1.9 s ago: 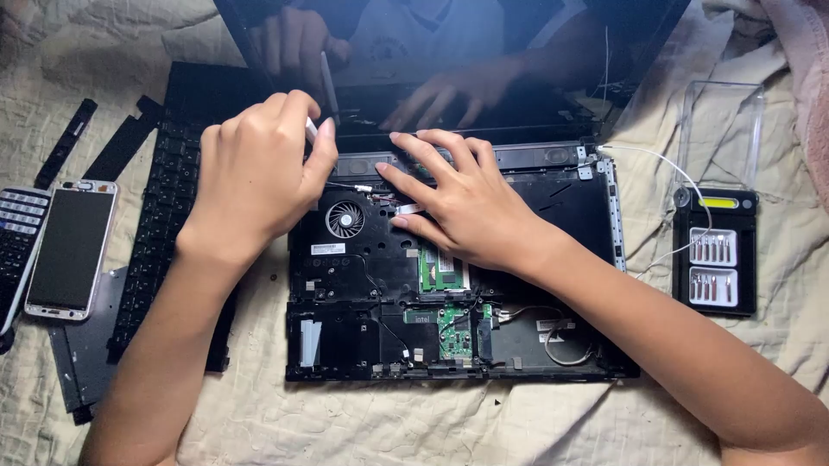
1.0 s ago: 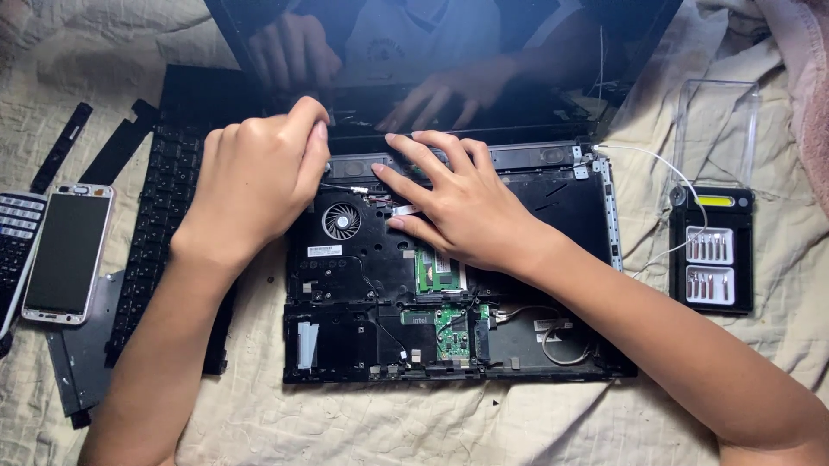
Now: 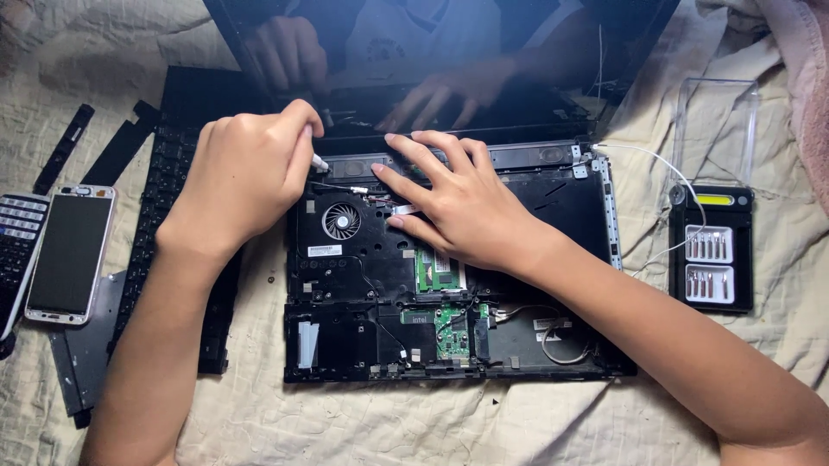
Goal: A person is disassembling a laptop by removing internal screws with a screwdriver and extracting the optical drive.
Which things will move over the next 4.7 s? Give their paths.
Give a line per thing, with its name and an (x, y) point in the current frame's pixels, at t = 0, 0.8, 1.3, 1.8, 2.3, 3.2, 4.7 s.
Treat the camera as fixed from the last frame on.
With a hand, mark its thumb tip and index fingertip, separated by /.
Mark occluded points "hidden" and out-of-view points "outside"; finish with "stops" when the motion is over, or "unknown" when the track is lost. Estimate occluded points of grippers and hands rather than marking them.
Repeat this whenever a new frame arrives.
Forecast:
silver precision screwdriver: (317, 160) (318, 162) (318, 161) (302, 152) (305, 151) (308, 160) (312, 137)
left hand: (303, 130)/(311, 134) (311, 141)/(302, 149) (317, 140)/(310, 138) (333, 150)/(305, 156) (333, 155)/(304, 159) (312, 168)/(319, 159) (311, 121)/(324, 127)

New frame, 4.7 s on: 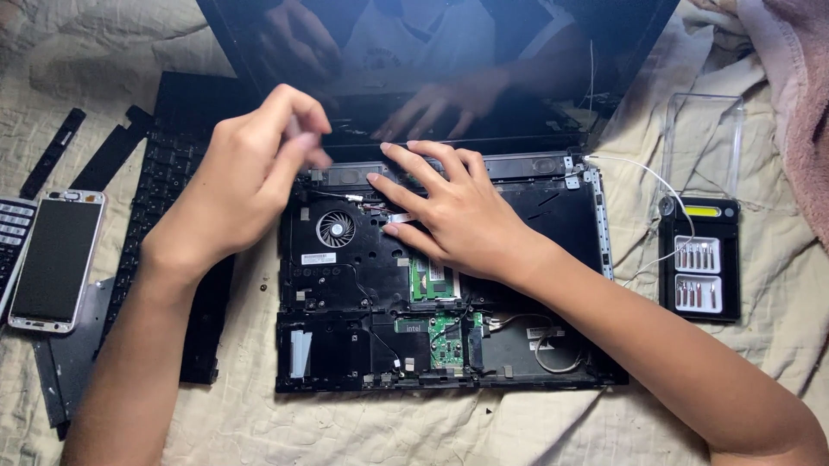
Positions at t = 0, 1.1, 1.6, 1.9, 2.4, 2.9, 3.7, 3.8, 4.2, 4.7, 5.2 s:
silver precision screwdriver: (308, 146) (291, 166) (327, 152) (454, 165) (515, 157) (509, 153) (503, 155) stops
left hand: (308, 131)/(321, 137) (337, 184)/(301, 187) (329, 152)/(340, 161) (474, 176)/(450, 127) (486, 212)/(484, 176) (486, 219)/(488, 172) (485, 218)/(487, 176) stops
right hand: (386, 228)/(373, 178) (389, 228)/(375, 177) (396, 218)/(389, 156) (459, 159)/(468, 164) (518, 138)/(539, 133) (509, 143)/(541, 137) (504, 142)/(531, 136) stops

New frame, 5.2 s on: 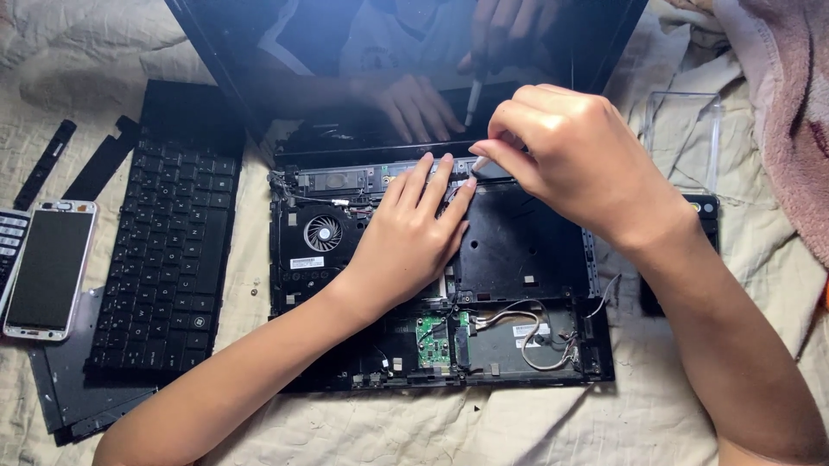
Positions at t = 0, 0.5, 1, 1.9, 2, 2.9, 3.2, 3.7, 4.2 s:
right hand: (483, 145)/(508, 142) (466, 144)/(490, 149) (468, 156)/(478, 146) (478, 147)/(473, 132) (478, 151)/(471, 133) (482, 165)/(463, 143) (474, 155)/(475, 145) (486, 152)/(474, 129) (469, 155)/(465, 137)

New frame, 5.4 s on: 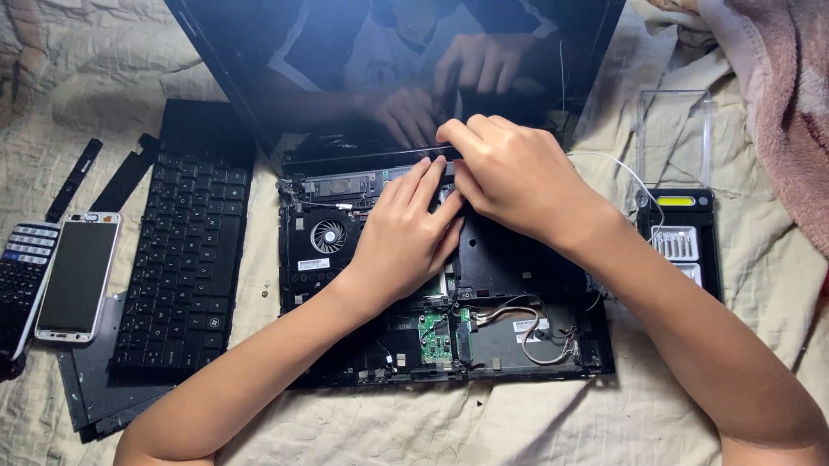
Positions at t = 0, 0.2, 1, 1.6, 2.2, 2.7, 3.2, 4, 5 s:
right hand: (460, 161)/(456, 146) (462, 178)/(448, 153) (448, 169)/(455, 162) (457, 177)/(450, 162) (412, 465)/(445, 464) unknown

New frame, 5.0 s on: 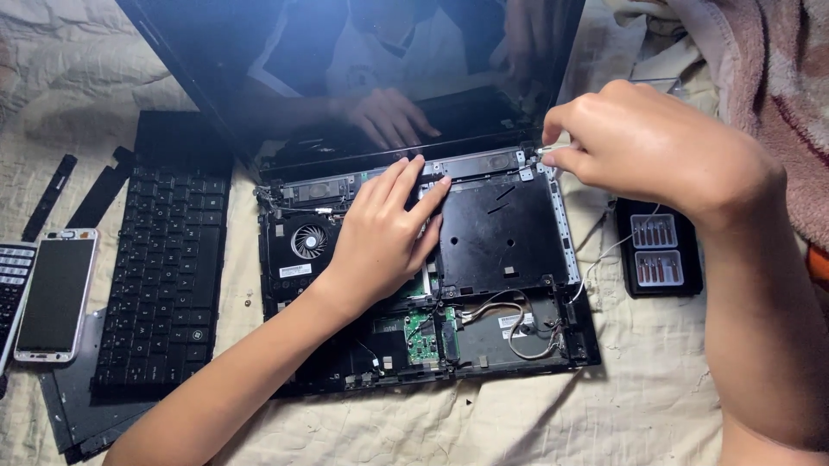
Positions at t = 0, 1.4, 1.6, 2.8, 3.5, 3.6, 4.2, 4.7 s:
silver precision screwdriver: (549, 150) (520, 144) (534, 154) (526, 160) (536, 155) (528, 156) (522, 159) (521, 159)
right hand: (553, 160)/(561, 155) (513, 136)/(542, 143) (530, 156)/(518, 135) (527, 150)/(534, 157) (540, 159)/(525, 152) (527, 157)/(533, 157) (524, 149)/(533, 159) (519, 151)/(527, 153)

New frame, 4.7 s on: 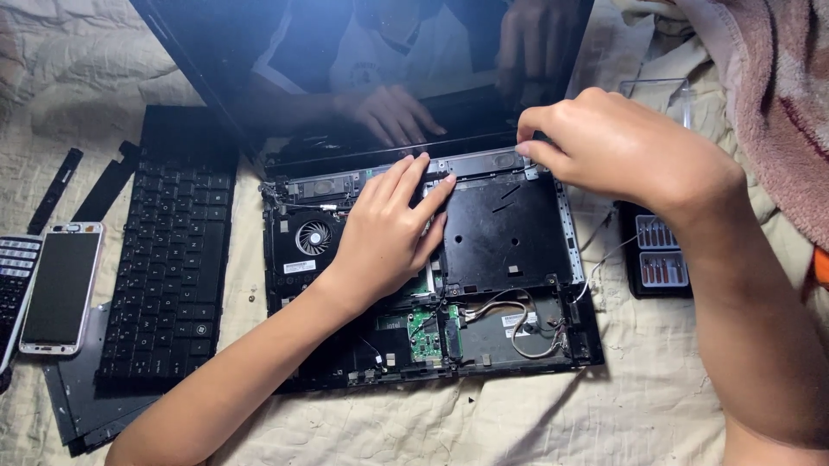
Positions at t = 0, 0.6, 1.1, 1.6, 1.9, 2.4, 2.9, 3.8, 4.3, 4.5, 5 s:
right hand: (524, 148)/(532, 150) (533, 157)/(527, 145) (524, 150)/(526, 150) (538, 159)/(523, 146) (521, 152)/(532, 156) (516, 154)/(522, 149) (523, 157)/(527, 149) (531, 154)/(516, 133) (530, 150)/(527, 146) (534, 157)/(516, 136) (528, 153)/(517, 132)

